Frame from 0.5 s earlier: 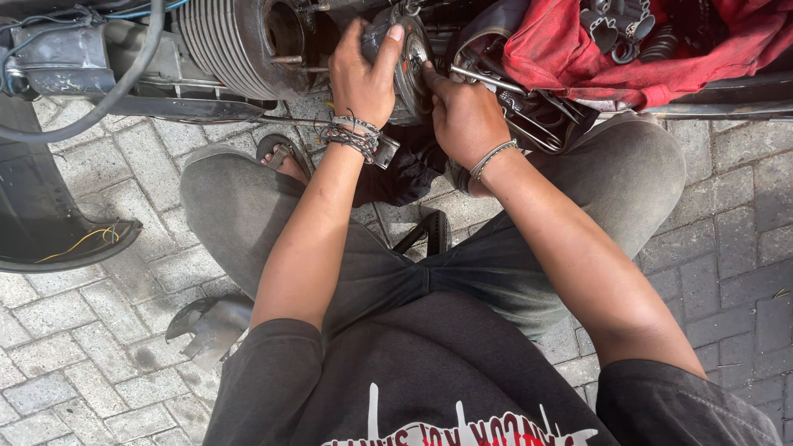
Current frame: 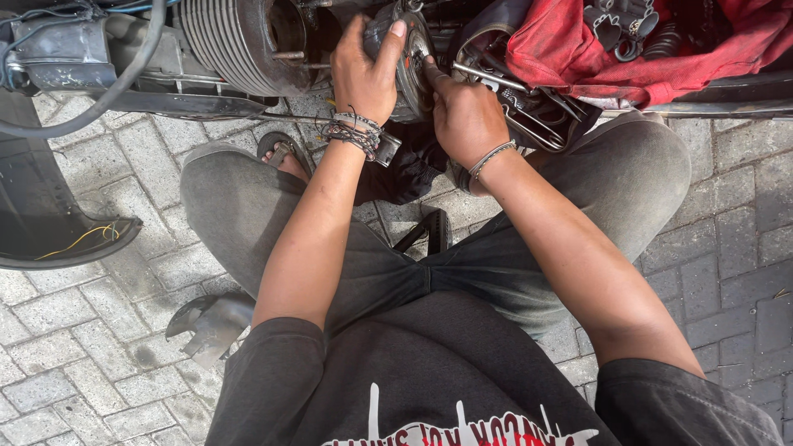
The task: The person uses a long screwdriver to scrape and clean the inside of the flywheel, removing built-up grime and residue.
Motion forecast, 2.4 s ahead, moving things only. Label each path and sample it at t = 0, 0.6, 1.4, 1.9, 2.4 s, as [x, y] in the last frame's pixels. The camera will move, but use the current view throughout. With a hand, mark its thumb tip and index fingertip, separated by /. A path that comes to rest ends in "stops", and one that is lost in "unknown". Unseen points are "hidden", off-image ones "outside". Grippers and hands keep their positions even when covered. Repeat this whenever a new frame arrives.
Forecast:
long screwdriver: [450, 89] [463, 129] stops
left hand: [398, 24]/[389, 38] [399, 23]/[376, 16] [401, 25]/[374, 18] [400, 23]/[380, 20] [398, 22]/[386, 42]
right hand: [443, 99]/[426, 58] [446, 105]/[430, 71] [445, 104]/[429, 70] [445, 99]/[421, 78] [445, 101]/[424, 67]

